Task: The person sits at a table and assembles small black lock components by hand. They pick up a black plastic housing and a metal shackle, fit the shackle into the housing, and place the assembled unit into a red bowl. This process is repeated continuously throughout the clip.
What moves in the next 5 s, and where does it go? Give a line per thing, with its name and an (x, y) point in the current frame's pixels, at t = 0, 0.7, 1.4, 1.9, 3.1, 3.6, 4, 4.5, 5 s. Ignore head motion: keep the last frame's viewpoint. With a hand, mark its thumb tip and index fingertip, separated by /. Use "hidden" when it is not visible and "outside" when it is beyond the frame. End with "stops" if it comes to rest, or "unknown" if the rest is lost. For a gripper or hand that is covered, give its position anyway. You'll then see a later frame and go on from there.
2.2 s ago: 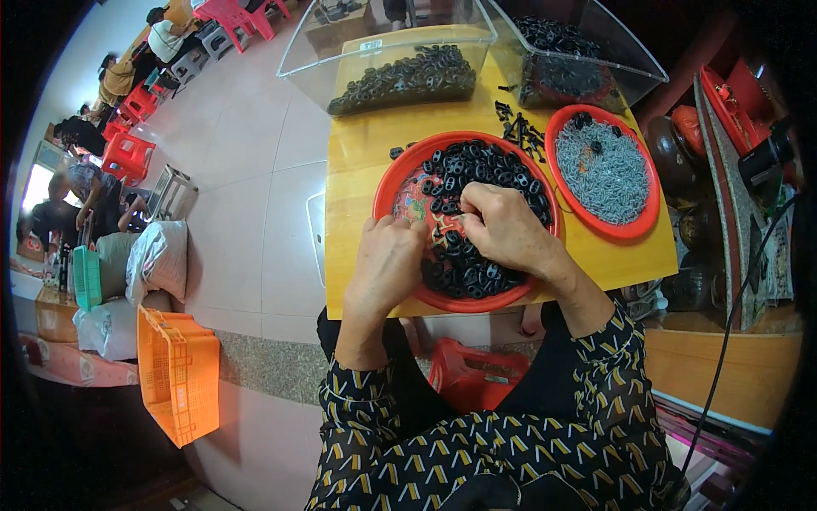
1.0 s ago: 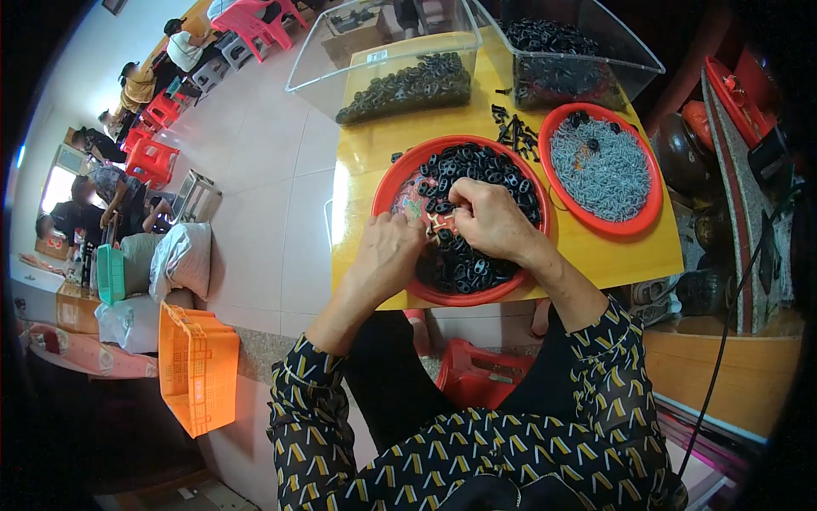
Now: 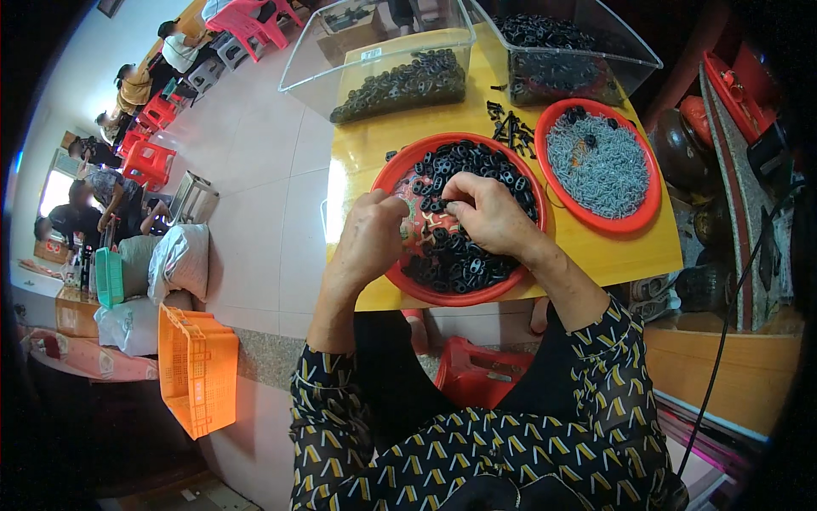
black plastic lock housing: hidden (444, 204) (441, 209) (441, 212) (465, 196) (471, 196) (457, 193) (446, 189) hidden
left hand: (399, 218)/(400, 216) (419, 195)/(426, 198) (426, 203)/(435, 206) (436, 209)/(439, 214) (436, 230)/(438, 216) (442, 235)/(446, 218) (436, 214)/(437, 203) (436, 213)/(439, 203) (428, 207)/(434, 208)
right hand: (455, 203)/(449, 200) (449, 207)/(443, 200) (446, 214)/(446, 207) (442, 215)/(446, 214) (467, 194)/(464, 190) (475, 192)/(471, 185) (465, 197)/(457, 182) (453, 209)/(446, 180) (452, 206)/(445, 181)

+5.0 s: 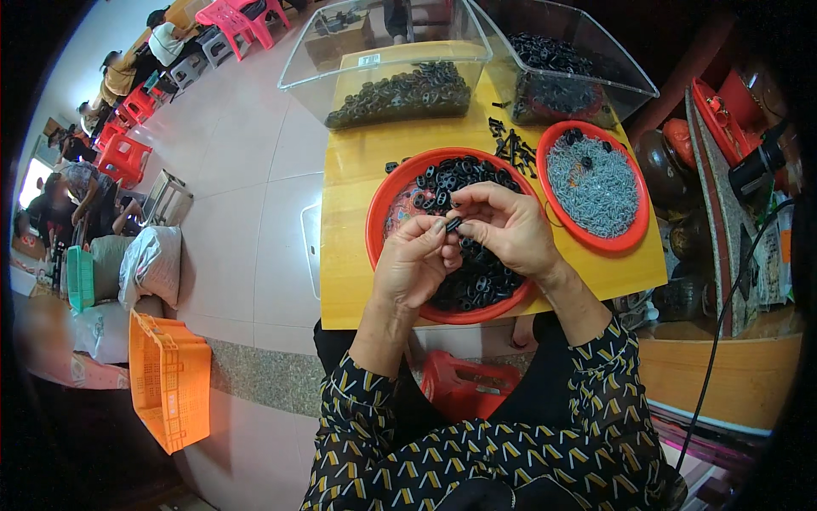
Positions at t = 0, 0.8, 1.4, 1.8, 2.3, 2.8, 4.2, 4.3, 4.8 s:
black plastic lock housing: hidden hidden hidden (485, 204) (467, 229) (465, 233) (462, 244) stops
black oval plastic lock piece: hidden hidden hidden (428, 226) (443, 234) (448, 236) (456, 245) stops
left hand: (435, 223)/(441, 224) (388, 220)/(390, 215) (427, 224)/(430, 214) (428, 229)/(428, 222) (443, 237)/(444, 220) (447, 242)/(448, 221) (455, 253)/(460, 235) stops
right hand: (463, 224)/(456, 198) (525, 85)/(526, 69) (513, 169)/(512, 164) (486, 209)/(485, 197) (470, 230)/(472, 226) (466, 232)/(470, 228) (469, 242)/(465, 237) stops

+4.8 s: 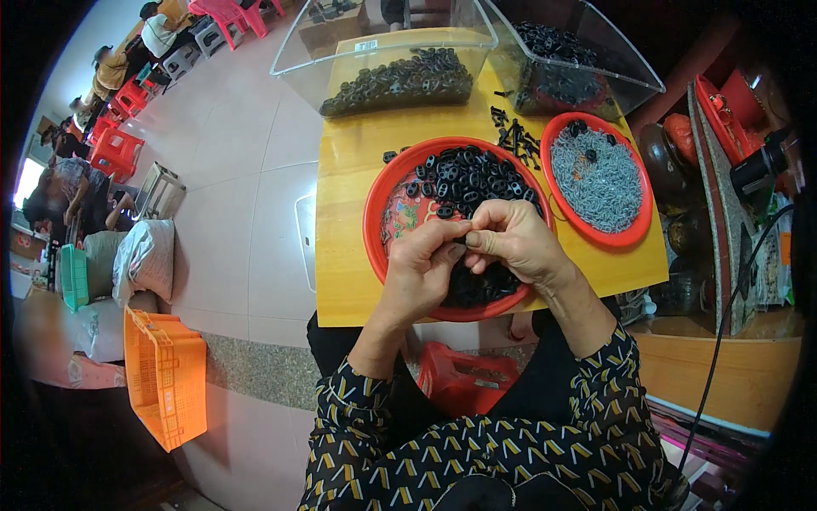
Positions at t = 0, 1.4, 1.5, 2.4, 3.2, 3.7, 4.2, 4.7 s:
left hand: (458, 244)/(467, 227) (455, 242)/(455, 215) (454, 243)/(453, 216) (421, 233)/(420, 225) (417, 229)/(420, 215) (431, 224)/(432, 218) (445, 232)/(445, 221) (426, 225)/(426, 217)
right hand: (469, 236)/(469, 237) (471, 227)/(465, 222) (470, 229)/(465, 225) (491, 197)/(493, 188) (470, 220)/(467, 211) (451, 213)/(456, 221) (450, 223)/(445, 219) (462, 212)/(454, 210)

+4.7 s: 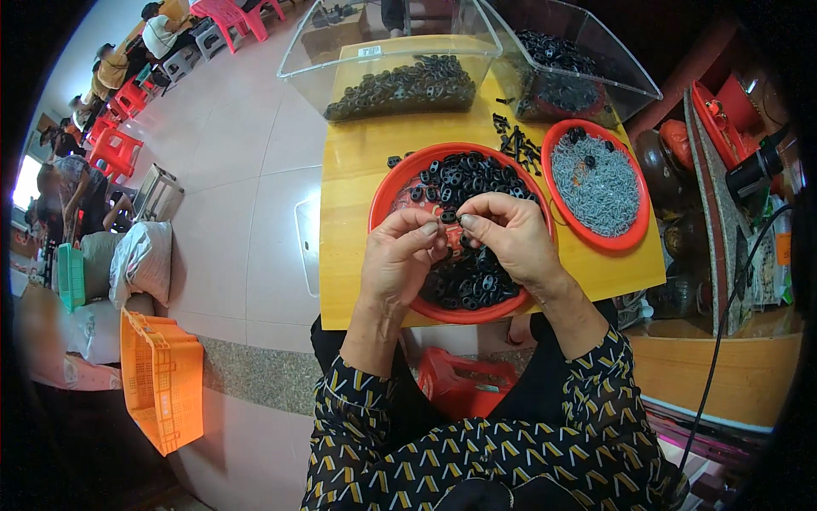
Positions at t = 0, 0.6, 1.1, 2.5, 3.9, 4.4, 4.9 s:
black plastic lock housing: (451, 217) (453, 230) (454, 232) (461, 234) (465, 219) (466, 218) (469, 238)
black oval plastic lock piece: hidden hidden hidden hidden (448, 218) (451, 231) (446, 235)
left hand: (430, 229)/(431, 221) (435, 226)/(435, 213) (439, 231)/(437, 220) (447, 235)/(450, 231) (443, 235)/(442, 227) (451, 238)/(452, 216) (447, 242)/(447, 216)
right hand: (467, 216)/(458, 214) (459, 233)/(457, 228) (460, 235)/(459, 232) (465, 230)/(466, 232) (474, 216)/(471, 218) (476, 214)/(471, 217) (474, 229)/(475, 234)

